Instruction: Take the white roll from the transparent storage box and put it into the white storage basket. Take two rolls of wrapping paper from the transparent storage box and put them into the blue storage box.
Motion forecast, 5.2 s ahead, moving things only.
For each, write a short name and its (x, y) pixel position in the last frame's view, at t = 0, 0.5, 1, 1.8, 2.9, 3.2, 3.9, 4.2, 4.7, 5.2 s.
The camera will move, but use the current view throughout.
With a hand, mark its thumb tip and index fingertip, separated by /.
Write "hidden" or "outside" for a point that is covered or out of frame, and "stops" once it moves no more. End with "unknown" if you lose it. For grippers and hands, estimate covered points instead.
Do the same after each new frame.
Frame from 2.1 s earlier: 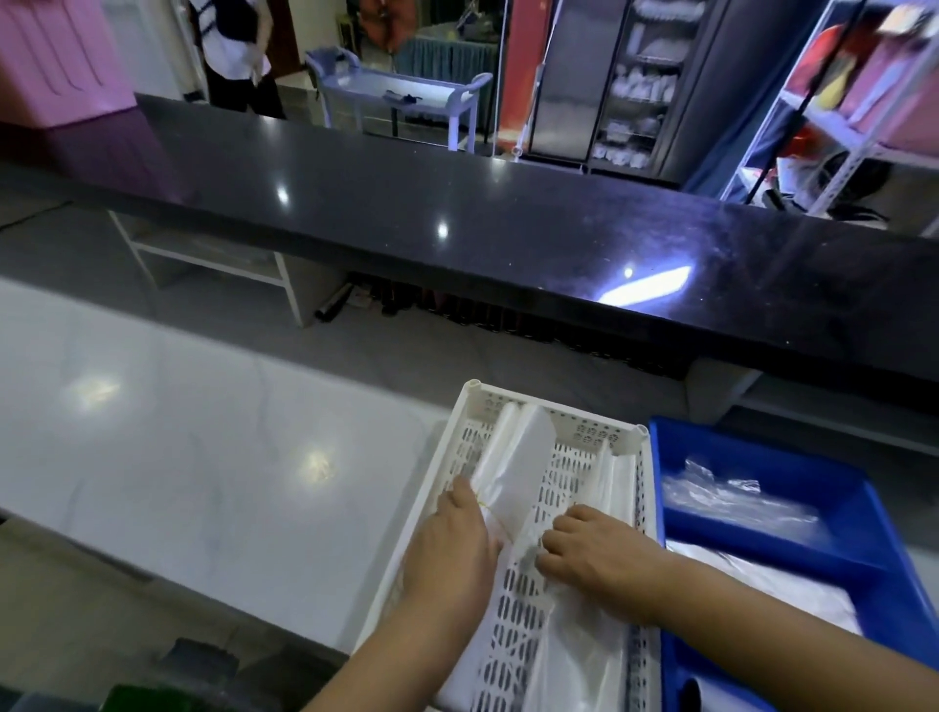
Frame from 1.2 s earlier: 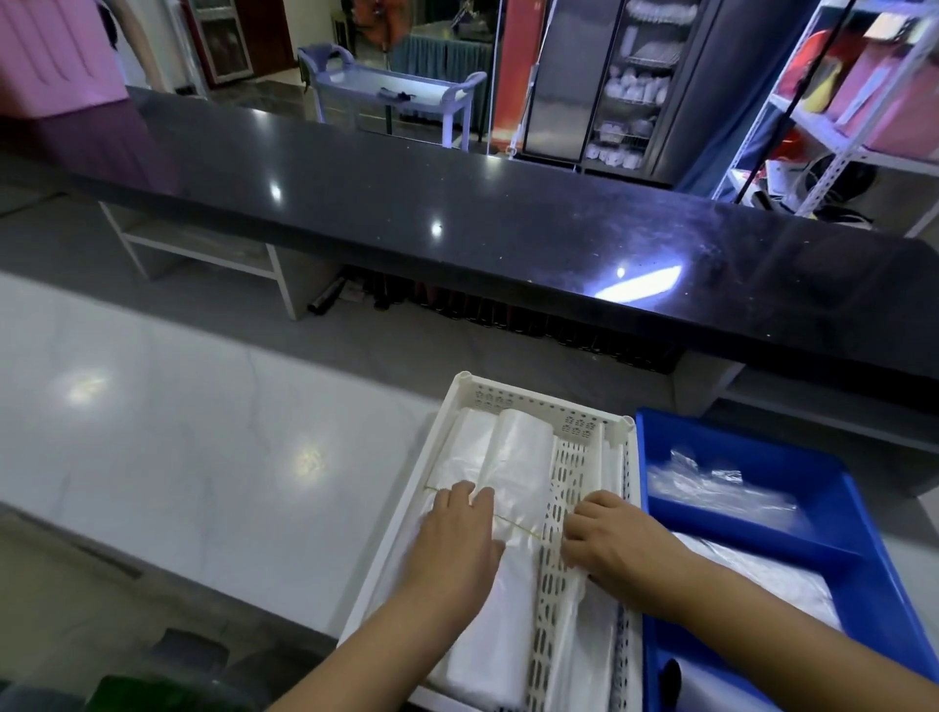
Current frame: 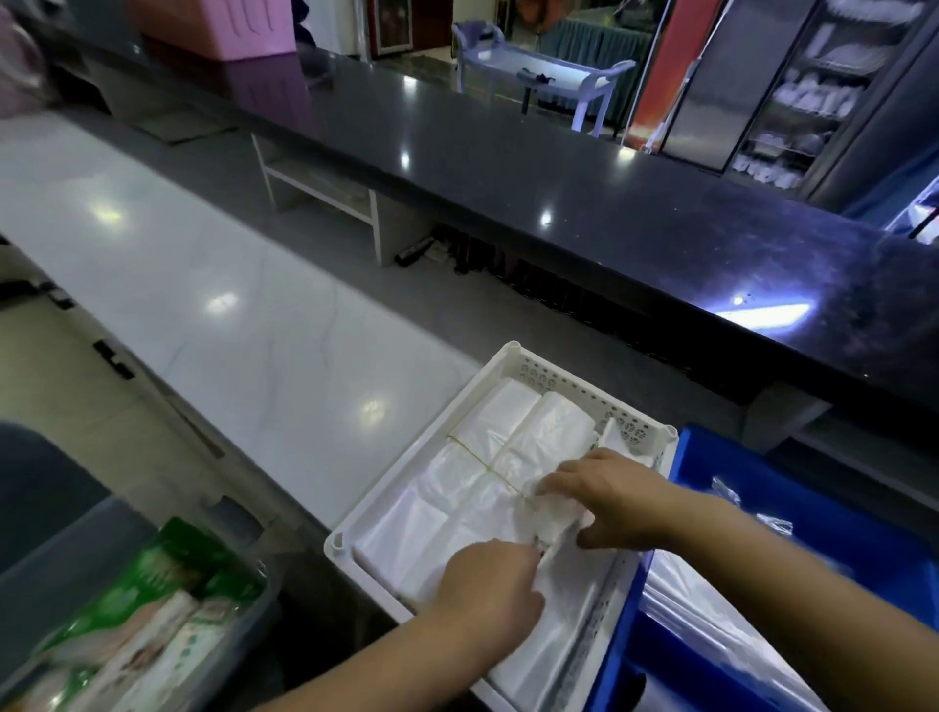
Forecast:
loose stack of white plastic bags: (569, 558) (532, 513) (492, 495) (488, 511) (494, 487) stops
wrap roll with printed label: (139, 653) (139, 653) (139, 653) (139, 653) (139, 653) (139, 653) (141, 650) (63, 688) outside outside
green glove packet with white back: (183, 658) (183, 658) (183, 658) (183, 658) (183, 658) (183, 658) (183, 658) (183, 658) (155, 664) (181, 652)
left hand: (530, 579)/(520, 573) (486, 515)/(489, 535) (443, 505)/(454, 496) (498, 563)/(486, 477) outside outside outside outside outside outside
right hand: (569, 533)/(528, 488) (549, 471)/(548, 484) (496, 455)/(485, 435) (490, 460)/(493, 408) (7, 591)/(32, 601) (71, 656)/(88, 658) (109, 660)/(94, 647) (53, 707)/(48, 680) outside outside

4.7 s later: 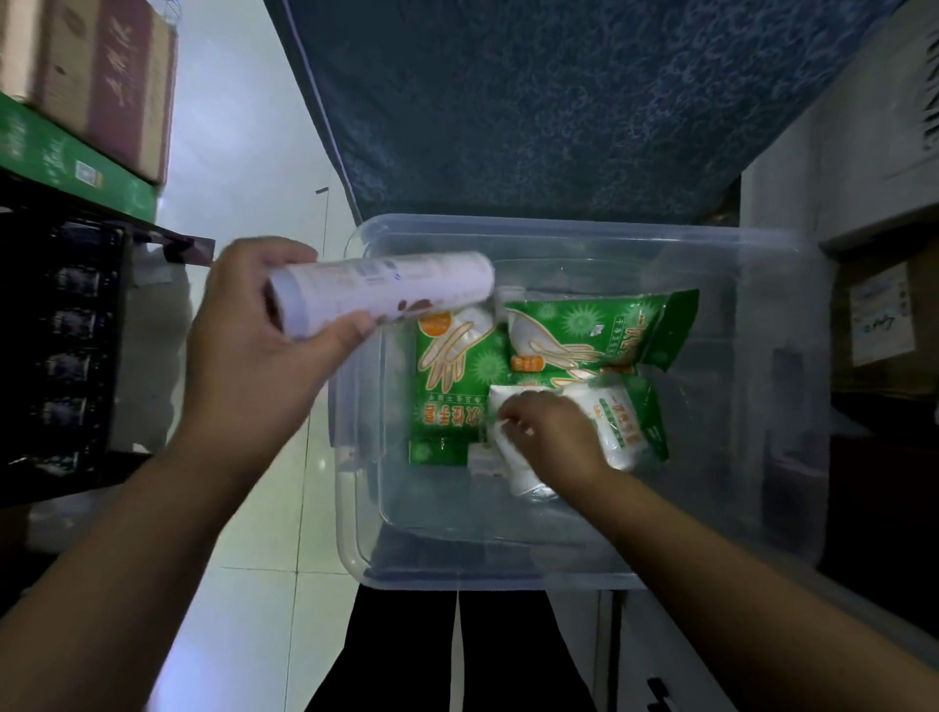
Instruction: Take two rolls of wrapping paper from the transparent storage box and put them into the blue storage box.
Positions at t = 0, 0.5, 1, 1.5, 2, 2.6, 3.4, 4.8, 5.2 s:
wrap roll with printed label: (381, 289) (385, 342) (429, 366) (439, 390) outside hidden hidden hidden hidden
wrap roll with printed label: hidden hidden (581, 468) (598, 466) outside hidden outside outside outside
green glove packet with white back: (572, 433) (576, 424) (594, 418) (558, 412) (581, 432) stops
left hand: (370, 316)/(311, 252) (369, 373)/(322, 316) (414, 395)/(373, 338) (416, 421)/(371, 353) unknown
right hand: (508, 416)/(503, 413) (503, 463)/(498, 455) (538, 479)/(527, 458) (584, 503)/(605, 456) unknown

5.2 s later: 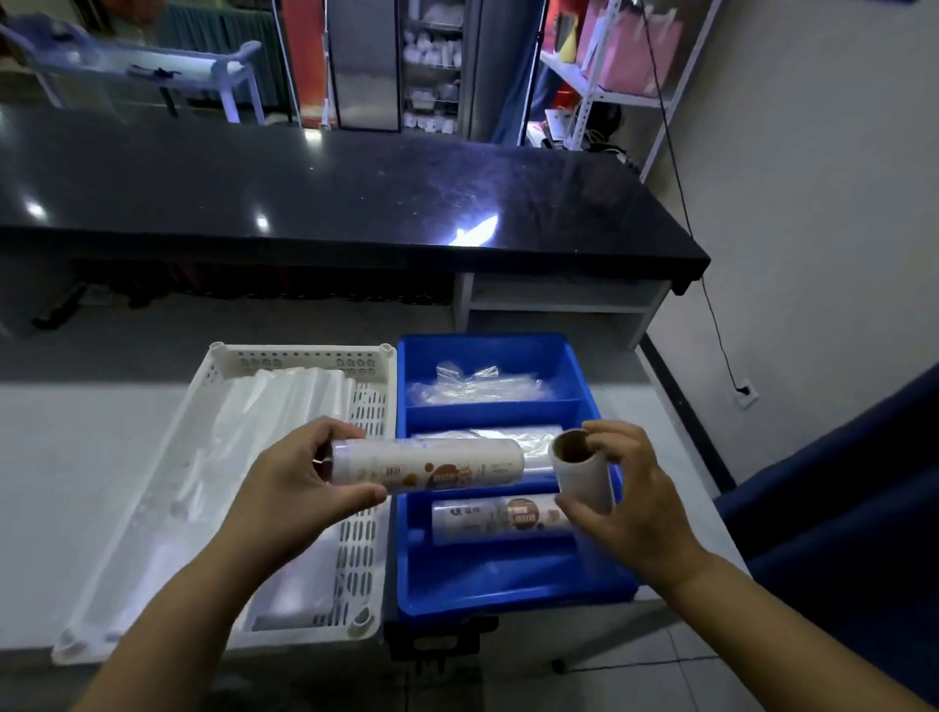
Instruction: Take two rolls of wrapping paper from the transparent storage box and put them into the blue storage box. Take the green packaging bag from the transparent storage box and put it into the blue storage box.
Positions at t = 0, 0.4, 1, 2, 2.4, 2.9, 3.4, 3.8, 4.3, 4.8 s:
wrap roll with printed label: (425, 462) (536, 547) (535, 564) hidden hidden hidden hidden hidden hidden hidden
plain film roll with cardboard core: (590, 496) (662, 442) (589, 439) (552, 524) (524, 522) stops
left hand: (382, 499)/(371, 446) (499, 565)/(480, 521) (448, 515)/(448, 507) (297, 616)/(304, 621) outside outside outside outside outside outside
right hand: (553, 501)/(577, 439) (665, 411)/(706, 355) (562, 437)/(594, 365) (428, 575)/(399, 532) (217, 699)/(215, 693) outside outside outside outside outside

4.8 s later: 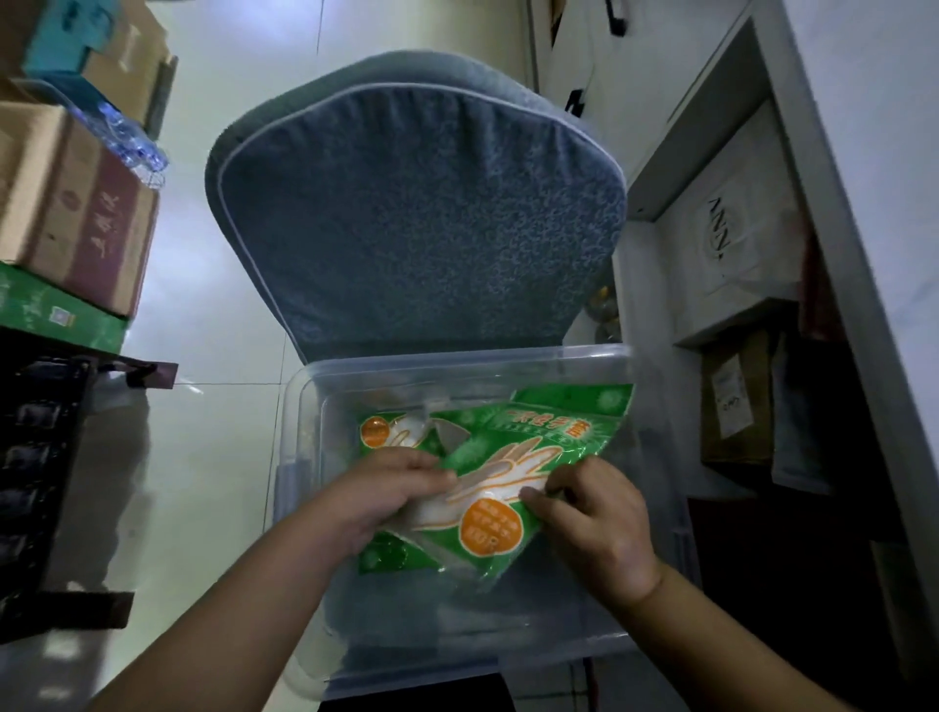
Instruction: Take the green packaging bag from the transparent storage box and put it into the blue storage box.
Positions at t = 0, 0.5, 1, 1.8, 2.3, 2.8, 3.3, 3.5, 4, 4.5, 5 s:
green glove packet with white back: (506, 484) (370, 411) (366, 399) (888, 671) hidden hidden hidden hidden hidden hidden hidden
green glove packet: (536, 411) (507, 428) (522, 443) (741, 556) outside hidden hidden hidden hidden hidden hidden
left hand: (457, 477)/(457, 476) (318, 441)/(321, 427) (300, 426)/(304, 417) outside/(774, 710) unknown
right hand: (531, 482)/(531, 482) (534, 448)/(529, 440) (526, 439)/(528, 438) outside unknown

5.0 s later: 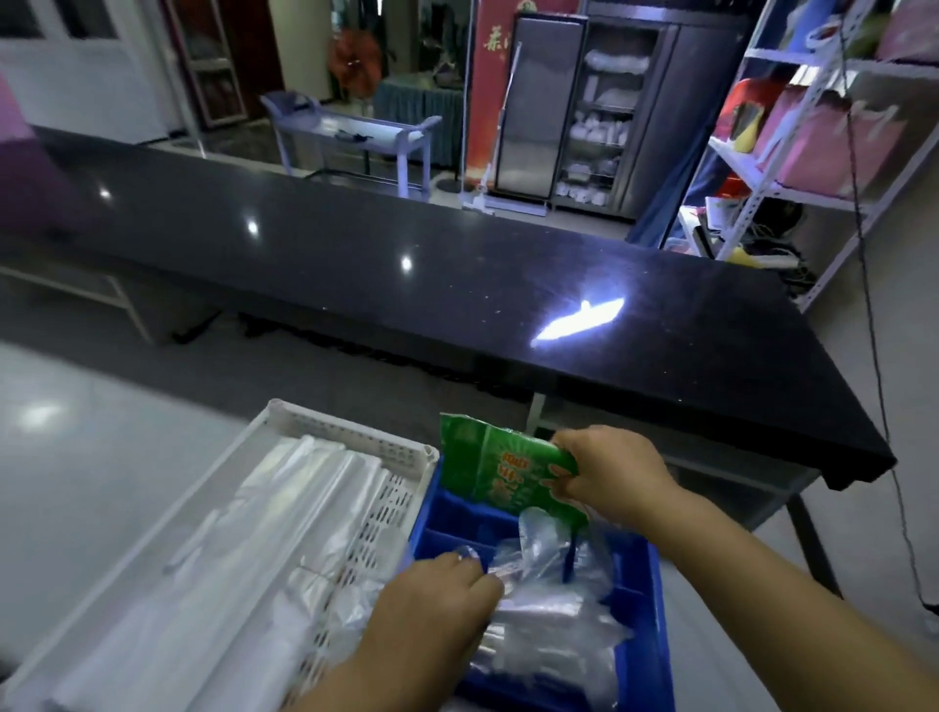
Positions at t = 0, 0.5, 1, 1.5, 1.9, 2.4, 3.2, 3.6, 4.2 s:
green glove packet with white back: (531, 473) (532, 485) (532, 496) (522, 480) (531, 471) (543, 460) stops
green glove packet: (528, 482) (529, 497) (526, 509) (516, 502) (540, 492) stops
clear disposable gloves: (499, 602) (492, 627) (494, 627) (497, 613) (538, 452) (534, 539) (547, 538) (539, 536) (533, 543)
left hand: (465, 646)/(471, 630) (445, 681)/(459, 667) (457, 694)/(464, 677) (459, 667)/(465, 634) (530, 473)/(531, 476) (521, 549)/(528, 474) (472, 523)/(497, 492) (480, 542)/(528, 520) (501, 547)/(521, 515)
right hand: (551, 482)/(551, 455) (541, 495)/(542, 471) (533, 509)/(526, 484) (552, 466)/(543, 442) (586, 473)/(586, 454) (582, 553)/(583, 561) (571, 621)/(586, 637) (569, 612)/(545, 554) (555, 557)/(549, 532)

